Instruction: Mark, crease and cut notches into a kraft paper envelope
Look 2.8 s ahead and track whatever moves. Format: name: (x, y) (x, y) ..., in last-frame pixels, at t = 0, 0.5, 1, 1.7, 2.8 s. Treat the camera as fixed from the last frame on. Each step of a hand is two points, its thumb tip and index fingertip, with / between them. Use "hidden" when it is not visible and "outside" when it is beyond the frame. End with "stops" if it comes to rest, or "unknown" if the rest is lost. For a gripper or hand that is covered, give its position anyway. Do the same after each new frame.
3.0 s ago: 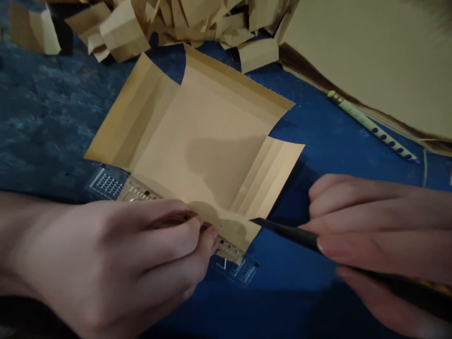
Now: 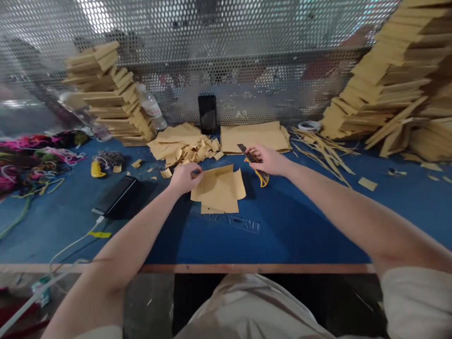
notched kraft paper envelope blank: (219, 188) (224, 193) (230, 192) stops
yellow and black utility knife: (256, 167) (275, 163) (280, 162) (285, 162) hidden
clear plastic ruler: (232, 221) (232, 221) (232, 221) (239, 223) (228, 202)
yellow pencil with dark dots: (266, 155) (266, 155) (266, 155) (266, 155) (302, 167)
left hand: (206, 176)/(204, 168) (210, 185)/(210, 175) (228, 232)/(231, 223) (229, 221)/(222, 224) (225, 213)/(234, 205)
right hand: (250, 164)/(245, 154) (267, 165)/(266, 156) unknown

